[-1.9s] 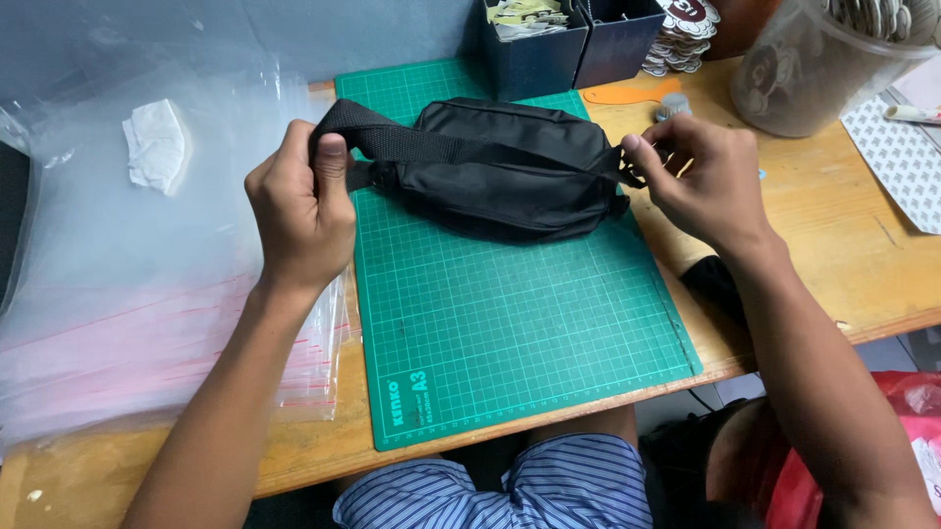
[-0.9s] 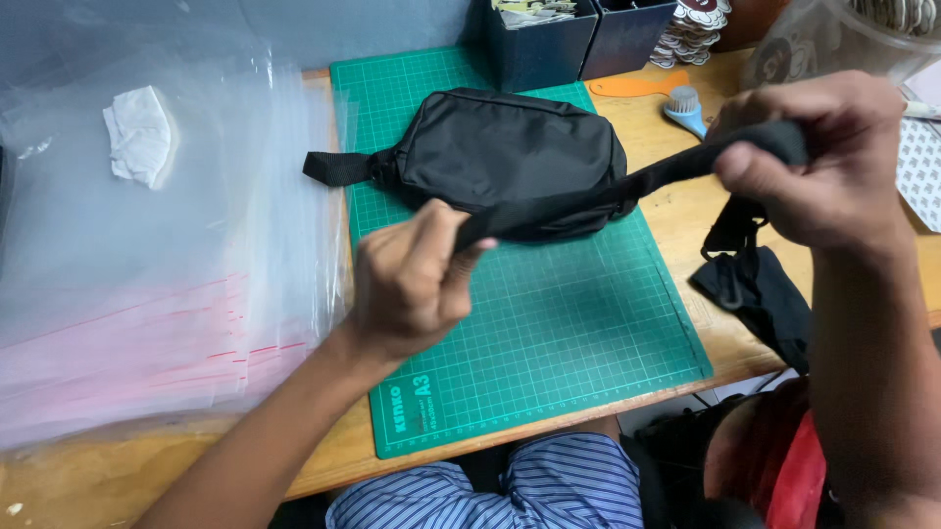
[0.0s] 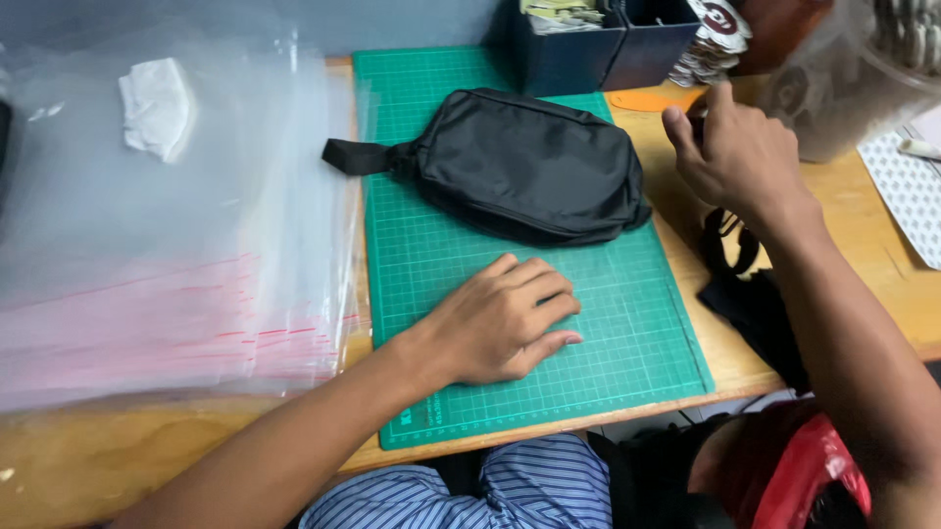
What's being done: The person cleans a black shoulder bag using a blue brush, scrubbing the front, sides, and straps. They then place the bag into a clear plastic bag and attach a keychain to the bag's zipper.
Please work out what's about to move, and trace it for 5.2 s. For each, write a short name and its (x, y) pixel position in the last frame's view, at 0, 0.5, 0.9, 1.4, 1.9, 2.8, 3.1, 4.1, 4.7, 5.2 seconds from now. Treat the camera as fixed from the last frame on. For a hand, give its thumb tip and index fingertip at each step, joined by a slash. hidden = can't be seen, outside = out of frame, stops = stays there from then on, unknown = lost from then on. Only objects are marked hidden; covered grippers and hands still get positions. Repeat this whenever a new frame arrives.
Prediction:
black shoulder bag with white print: (526, 166) (526, 166) (516, 172) (545, 179) (512, 125) (475, 129) (471, 135) (478, 157) (494, 173) (515, 176)
black shoulder strap: (723, 228) (671, 187) stops
left hand: (577, 338)/(568, 314) (552, 267)/(530, 240) (424, 191)/(395, 141) (416, 184)/(454, 147) (379, 139)/(369, 113) (340, 125)/(330, 83) (343, 158)/(306, 66) (491, 216)/(481, 227) (476, 193)/(465, 203) (516, 218)/(509, 225)
right hand: (670, 106)/(702, 122) (556, 225)/(545, 159) (561, 180)/(546, 169) (606, 155)/(596, 151) (654, 128)/(637, 119) (614, 172)/(612, 150) (603, 168)/(624, 154) (556, 222)/(594, 222) (524, 231)/(549, 178) (514, 224)/(525, 204)

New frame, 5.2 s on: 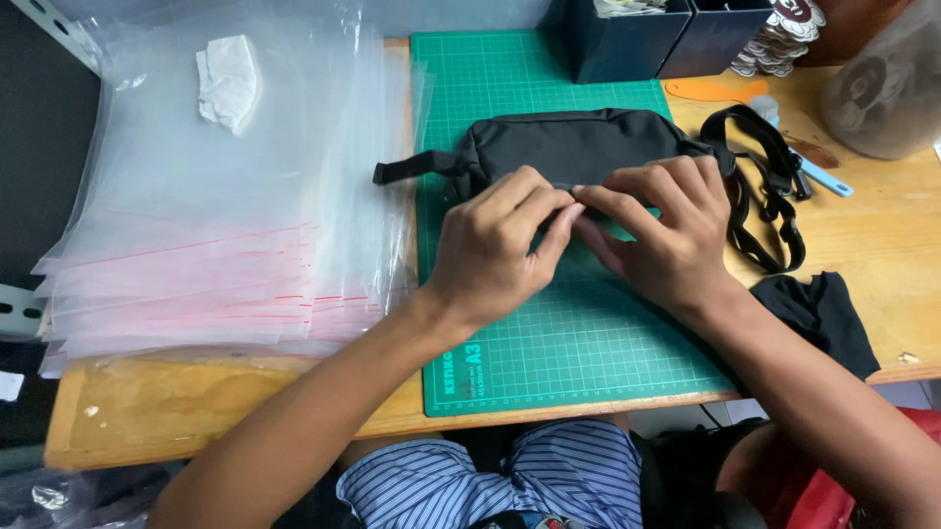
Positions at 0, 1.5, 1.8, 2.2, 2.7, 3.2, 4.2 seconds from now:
black shoulder bag with white print: (576, 159) (541, 69) (518, 111) stops
crumpled white tissue: (228, 84) (228, 84) (228, 84) (228, 84) (293, 27) (284, 70) (267, 145)
clear plastic zip bag: hidden hidden hidden (259, 177) (153, 170) (267, 87) (605, 184)
left hand: (574, 200)/(566, 208) (365, 50)/(308, 37) (144, 19)/(123, 36) (255, 218)/(248, 157) (145, 125)/(164, 107) (174, 70)/(187, 89) (441, 128)/(440, 139)
right hand: (567, 208)/(581, 188) (600, 31)/outside (423, 120)/(426, 41) (239, 116)/(195, 62) (258, 32)/(276, 38) (265, 166)/(273, 146) (757, 163)/(743, 174)

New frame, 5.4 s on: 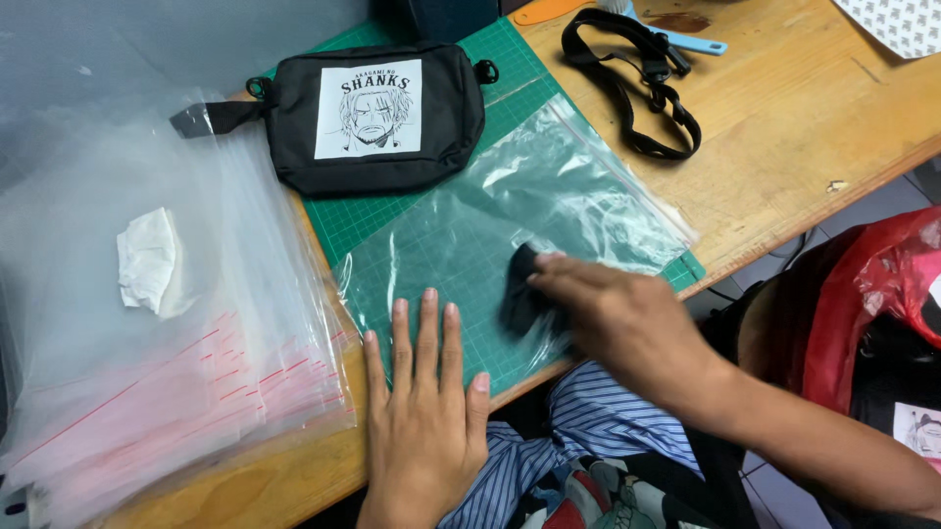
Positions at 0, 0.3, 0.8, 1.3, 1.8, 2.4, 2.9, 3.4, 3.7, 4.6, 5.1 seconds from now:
clear plastic zip bag: (507, 242) (507, 242) (507, 242) (507, 242) (507, 242) (507, 242) (507, 242) (547, 262) (545, 259) (541, 278) (541, 278)
black cloth: (522, 289) (616, 194) (519, 222) (403, 307) (527, 125) (410, 224) (528, 270) (533, 262) (534, 264) (661, 159) (527, 179)
left hand: (486, 380)/(453, 305) (489, 382)/(460, 306) (501, 394)/(468, 321) (501, 395)/(465, 344) (498, 391)/(459, 317) (491, 393)/(451, 318) (375, 377)/(366, 319) (358, 290)/(350, 288) (343, 273)/(337, 286) (493, 329)/(460, 238) (491, 331)/(460, 239)
right hand: (581, 310)/(534, 276) (654, 203)/(623, 181) (542, 252)/(516, 221) (461, 322)/(412, 297) (549, 148)/(520, 128) (453, 243)/(413, 226) (572, 276)/(518, 264) (546, 300)/(513, 281) (551, 300)/(515, 282) (661, 186)/(661, 140) (544, 187)/(523, 172)

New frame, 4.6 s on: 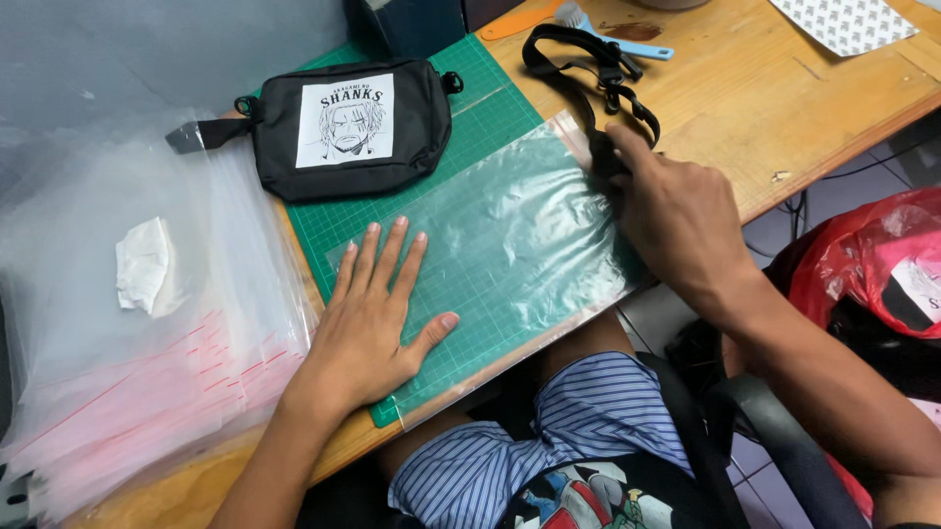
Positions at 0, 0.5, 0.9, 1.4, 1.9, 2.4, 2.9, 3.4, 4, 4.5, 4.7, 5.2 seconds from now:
black shoulder bag with white print: (350, 128) (350, 128) (350, 128) (354, 117) (496, 226) (482, 248) (452, 239) stops
black cloth: (604, 157) (486, 181) (697, 111) (725, 121) stops
skull-and-crossbones keychain tag: hidden hidden hidden hidden hidden hidden hidden outside outside outside (449, 18) (476, 212)
left hand: (453, 319)/(422, 235) (452, 321)/(422, 237) (403, 272)/(376, 203) (282, 174)/(298, 166) (441, 341)/(457, 317) (497, 392)/(461, 289) (461, 363)/(432, 273) (562, 100)/(516, 56) outside outside (460, 12)/(457, 31) (487, 210)/(448, 180)
right hand: (607, 182)/(603, 139) (502, 188)/(484, 175) (697, 106)/(685, 84) (507, 133)/(520, 97) (581, 188)/(581, 133) (581, 264)/(564, 208) (544, 253)/(531, 201) outside outside outside (488, 51)/(475, 39) outside

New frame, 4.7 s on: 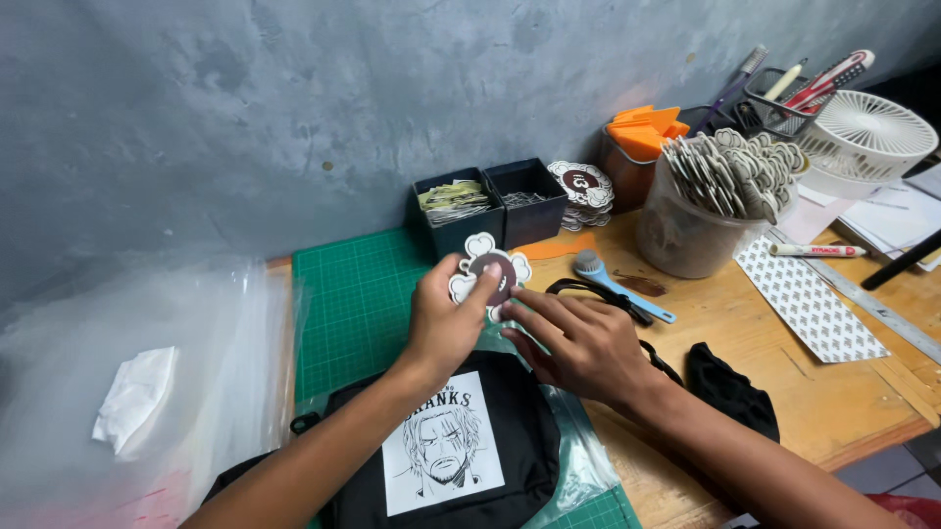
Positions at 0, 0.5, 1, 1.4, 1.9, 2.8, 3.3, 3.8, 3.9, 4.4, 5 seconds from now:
skull-and-crossbones keychain tag: (490, 276) (475, 434) (464, 418) (464, 418) (464, 418) (407, 410) (415, 394) (428, 396) stops
left hand: (500, 267)/(494, 277) (485, 437)/(455, 392) (521, 204)/(505, 190) (527, 187)/(523, 175) (511, 310)/(493, 297) (405, 395)/(382, 349) (398, 402)/(416, 354) (416, 424)/(422, 366) (406, 428)/(421, 366) (427, 436)/(422, 367) (436, 440)/(420, 366)
right hand: (517, 318)/(508, 307) (560, 205)/(558, 202) (531, 194)/(533, 203) (536, 159)/(526, 146) (530, 124)/(528, 118) (427, 395)/(427, 392) (437, 379)/(440, 377) (445, 375)/(454, 376) (446, 373)/(458, 374) (454, 364)/(459, 375) (450, 373)/(458, 373)

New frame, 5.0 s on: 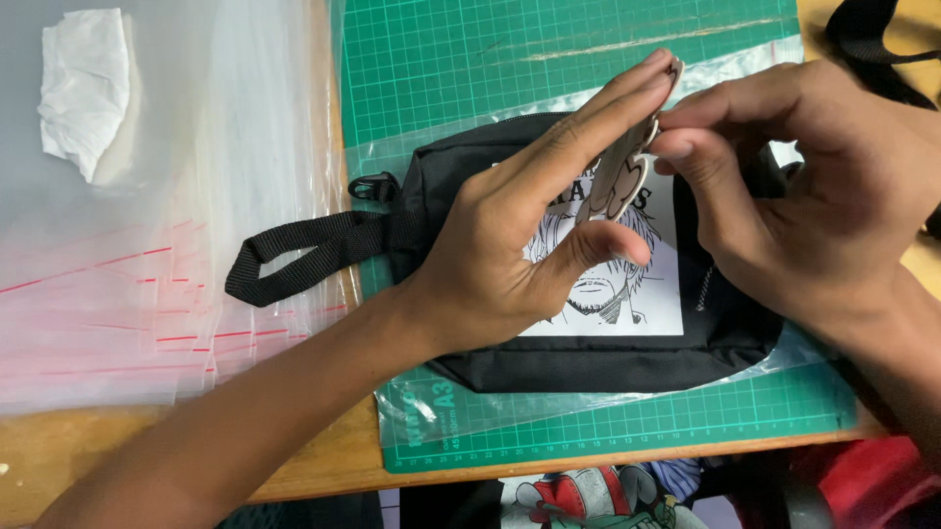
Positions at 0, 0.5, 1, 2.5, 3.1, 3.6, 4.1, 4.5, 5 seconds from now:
skull-and-crossbones keychain tag: (629, 154) (625, 167) (614, 184) (607, 172) (633, 172) (640, 181) (633, 181) (611, 184) (605, 185)
small metal ball chain: (704, 285) (705, 285) (727, 299) (691, 242) (696, 238) (696, 252) (701, 271) (702, 268) (691, 267)
left hand: (655, 247)/(653, 88) (667, 266)/(649, 99) (679, 302)/(596, 41) (667, 270)/(610, 74) (661, 297)/(604, 78) (669, 303)/(626, 87) (678, 298)/(624, 85) (683, 282)/(606, 68) (649, 237)/(649, 91)
right hand: (670, 115)/(688, 118) (660, 151)/(684, 128) (659, 190)/(624, 176) (697, 165)/(722, 160) (671, 172)/(716, 186) (664, 188)/(704, 185) (666, 191)/(663, 177) (692, 174)/(637, 206) (691, 188)/(644, 215)

